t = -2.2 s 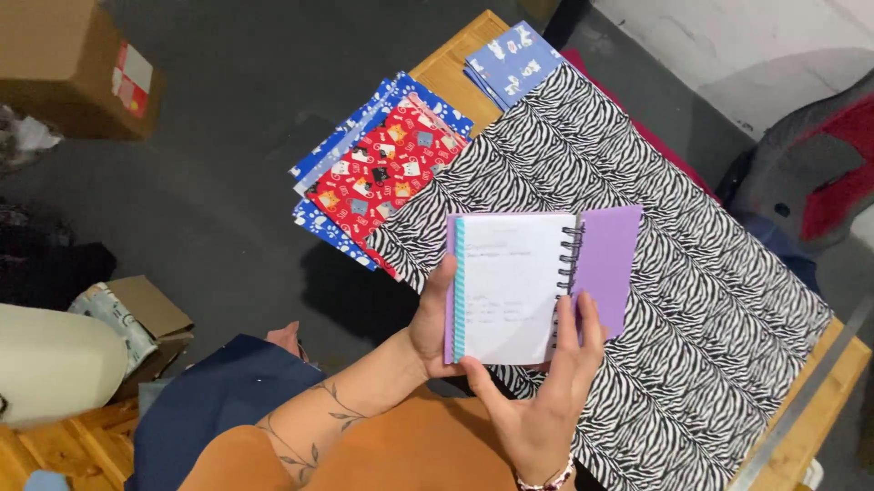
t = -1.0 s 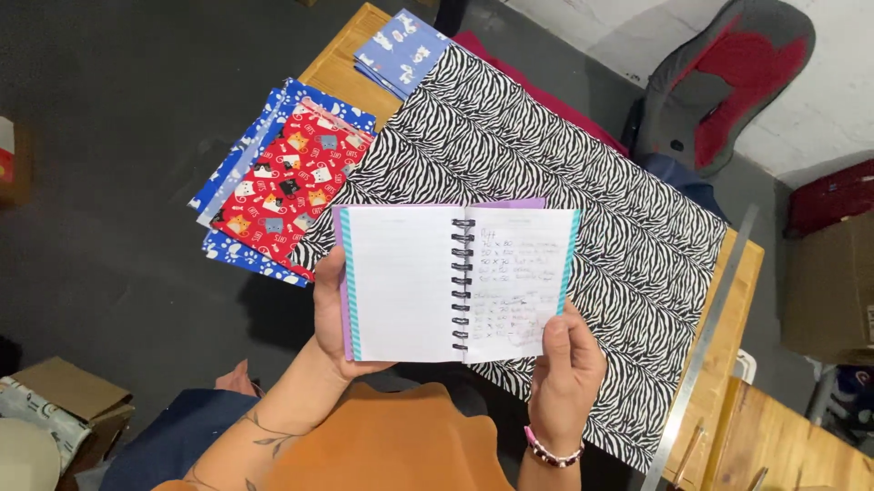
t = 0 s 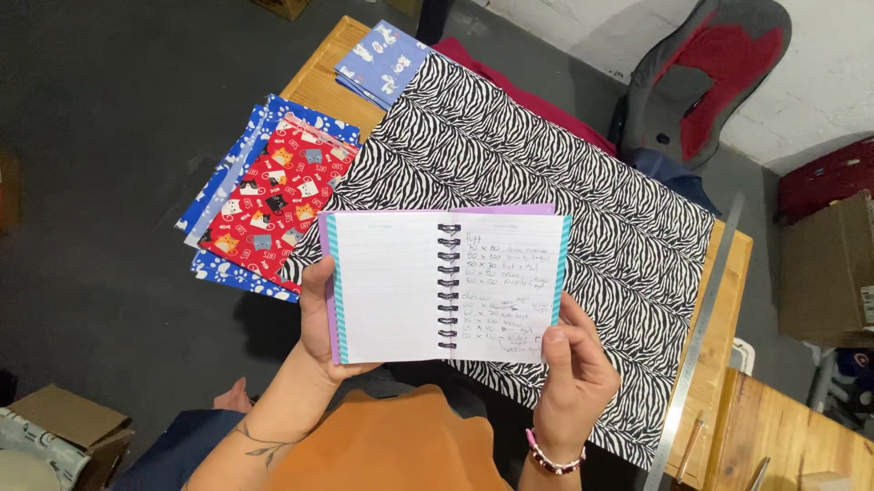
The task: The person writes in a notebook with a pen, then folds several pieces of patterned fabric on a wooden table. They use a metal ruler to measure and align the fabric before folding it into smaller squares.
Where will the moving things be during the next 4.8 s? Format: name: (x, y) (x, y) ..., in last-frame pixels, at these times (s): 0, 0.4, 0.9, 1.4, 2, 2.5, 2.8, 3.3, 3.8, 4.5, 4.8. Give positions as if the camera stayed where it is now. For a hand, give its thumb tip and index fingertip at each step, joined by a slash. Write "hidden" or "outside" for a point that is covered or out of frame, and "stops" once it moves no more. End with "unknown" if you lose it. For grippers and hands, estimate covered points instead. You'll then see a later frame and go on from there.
purple spiral notebook: (447, 286) (447, 285) (449, 285) (450, 287) (450, 290) (452, 291) (451, 292) (451, 295) (451, 295) (463, 291) (477, 294)
left hand: (328, 260)/(396, 238) (328, 259)/(394, 233) (331, 256)/(401, 236) (332, 256)/(405, 237) (334, 257)/(405, 239) (336, 256)/(407, 239) (334, 259)/(406, 240) (335, 259)/(407, 239) (341, 261)/(409, 245) (448, 286)/(434, 237) (453, 293)/(452, 267)
right hand: (554, 331)/(543, 333) (554, 331)/(541, 332) (555, 330)/(546, 328) (555, 332)/(549, 328) (554, 335)/(550, 333) (554, 338)/(553, 333) (553, 339)/(551, 334) (553, 341)/(551, 335) (552, 341)/(558, 329) (446, 341)/(470, 293) (486, 320)/(504, 292)

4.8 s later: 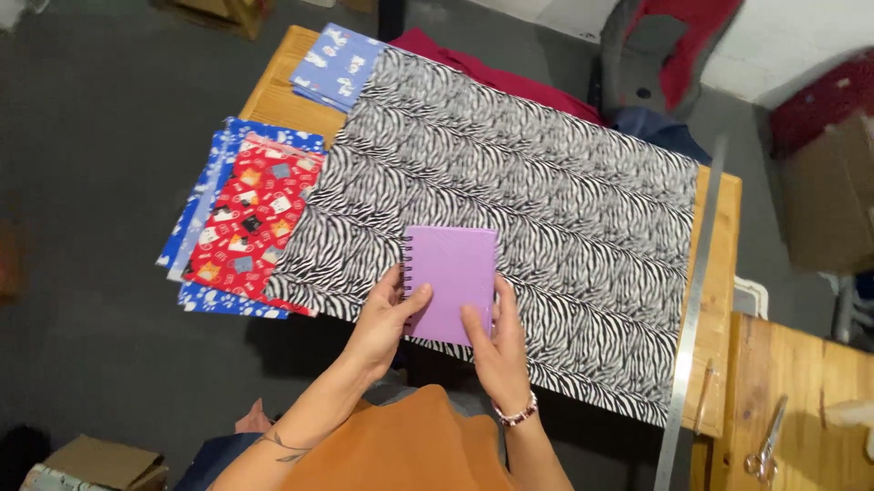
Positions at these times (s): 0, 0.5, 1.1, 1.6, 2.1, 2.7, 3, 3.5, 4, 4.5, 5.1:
purple spiral notebook: (449, 284) (670, 315) (790, 406) (799, 393) stops
zebra print fabric: (505, 229) (505, 229) (499, 234) (548, 227) (555, 213) (530, 248) (529, 247) (534, 246) (537, 242) (538, 246) (538, 214)
left hand: (429, 286)/(427, 261) (445, 304)/(437, 286) (290, 267)/(235, 272) (416, 210)/(409, 192) (626, 318)/(624, 309) (498, 263)/(492, 246) (431, 227)/(422, 224) (443, 215)/(437, 214) (443, 212)/(448, 204) (447, 212)/(447, 206) (480, 316)/(466, 322)
right hand: (464, 308)/(480, 277) (663, 339)/(661, 337) (761, 414)/(783, 432) (535, 321)/(558, 288) (571, 286)/(565, 281) (599, 283)/(607, 282) (611, 276)/(619, 279) (615, 284)/(622, 283) (587, 325)/(618, 334) (579, 321)/(574, 322) (639, 222)/(609, 212)

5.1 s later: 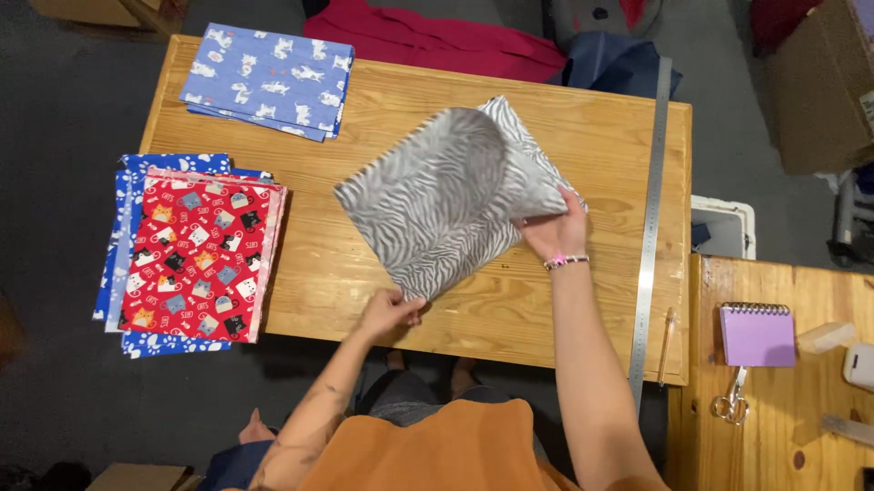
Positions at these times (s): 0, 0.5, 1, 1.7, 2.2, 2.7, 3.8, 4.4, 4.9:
zebra print fabric: (457, 195) (432, 228) (440, 238) (444, 248) (428, 254) (427, 256) (654, 126) (595, 147) (558, 124)
left hand: (426, 307)/(414, 314) (393, 338)/(382, 342) (415, 291)/(407, 265) (426, 279)/(419, 275) (398, 293)/(389, 270) (401, 293)/(384, 269) (465, 314)/(462, 287) (422, 340)/(420, 322) (414, 346)/(413, 329)
right hand: (566, 183)/(537, 177) (469, 261)/(469, 237) (442, 265)/(440, 261) (499, 277)/(504, 266) (474, 283)/(489, 266) (475, 283)/(489, 263) (642, 195)/(671, 190) (545, 182)/(561, 163) (508, 156)/(524, 138)

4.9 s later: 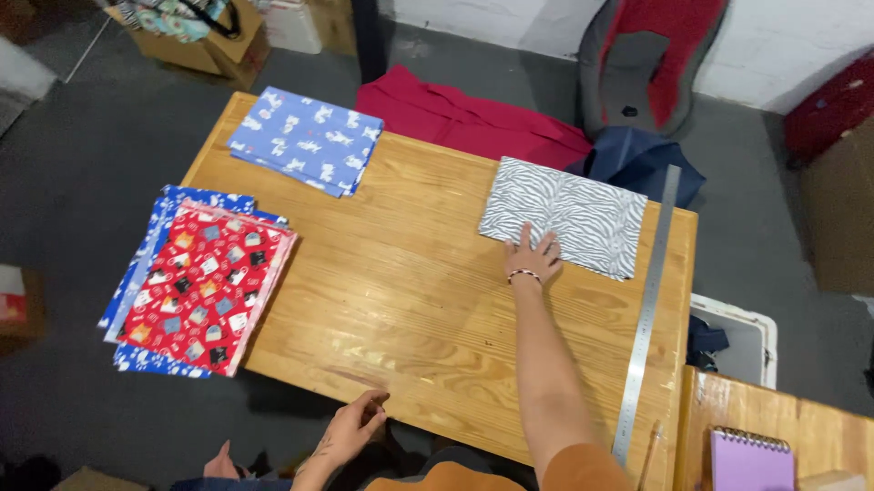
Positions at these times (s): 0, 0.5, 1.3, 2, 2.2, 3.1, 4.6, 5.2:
red cat print fabric: (208, 286) (208, 286) (219, 295) (334, 314) (337, 313) (312, 311) (237, 315) (251, 319)
blue paw print fabric: (157, 363) (157, 363) (177, 373) (298, 402) (301, 401) (303, 402) (261, 318) (314, 310)
dark blue dog print fabric: (270, 218) (270, 220) (268, 224) (369, 235) (372, 234) (387, 282) (332, 305) (368, 280)
left hand: (383, 415)/(387, 397) (321, 389)/(318, 374) (218, 352)/(206, 358) (270, 344)/(268, 333) (286, 325)/(274, 313) (263, 326)/(255, 300) (263, 339)/(266, 330) (244, 328)/(258, 327)
right hand: (509, 240)/(528, 225) (515, 252)/(531, 233) (316, 324)/(321, 312) (377, 325)/(397, 311) (372, 324)/(403, 312) (367, 327)/(388, 314) (345, 315)/(351, 302) (340, 317)/(355, 311)

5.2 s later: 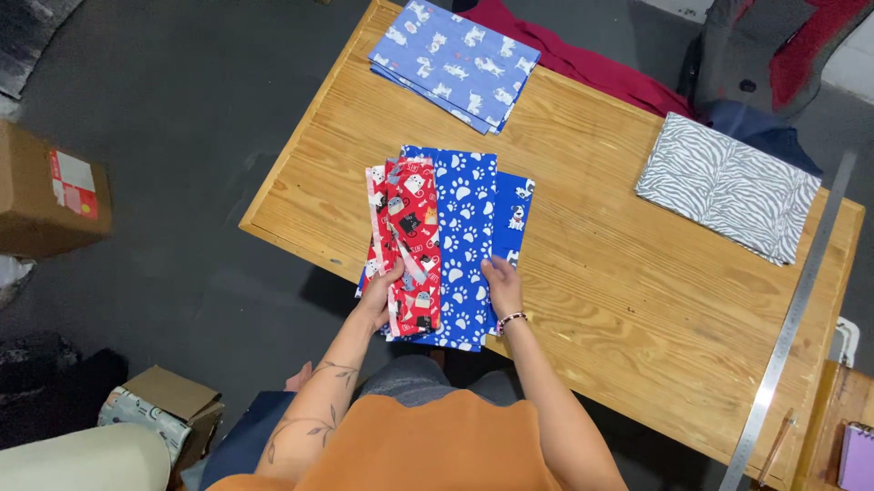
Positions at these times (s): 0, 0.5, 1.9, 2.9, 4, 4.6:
red cat print fabric: (407, 248) (302, 211) (431, 238) (451, 242) stops
blue paw print fabric: (463, 248) (454, 250) (432, 329) stops
left hand: (404, 255)/(406, 257) (300, 231)/(303, 229) (372, 241)/(363, 222) (389, 246)/(384, 231) (441, 257)/(442, 273) (483, 345)/(486, 274)
right hand: (479, 259)/(488, 255) (501, 267)/(498, 264) (481, 248)/(473, 262) (465, 292)/(478, 276) (483, 303)/(484, 293) (489, 317)/(490, 321)

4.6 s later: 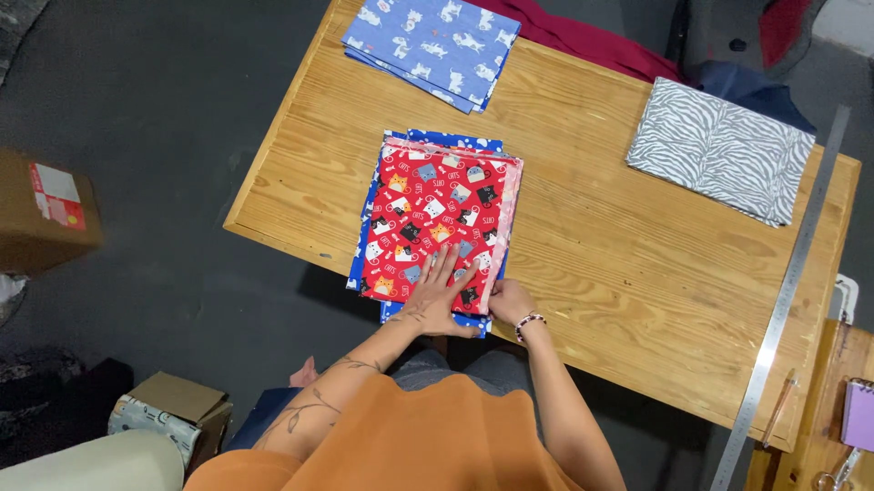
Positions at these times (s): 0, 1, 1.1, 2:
left hand: (479, 331)/(478, 260) (412, 239)/(392, 201) stops
right hand: (484, 303)/(486, 306) (442, 251)/(455, 216) (440, 251)/(456, 216) (447, 247)/(458, 213)

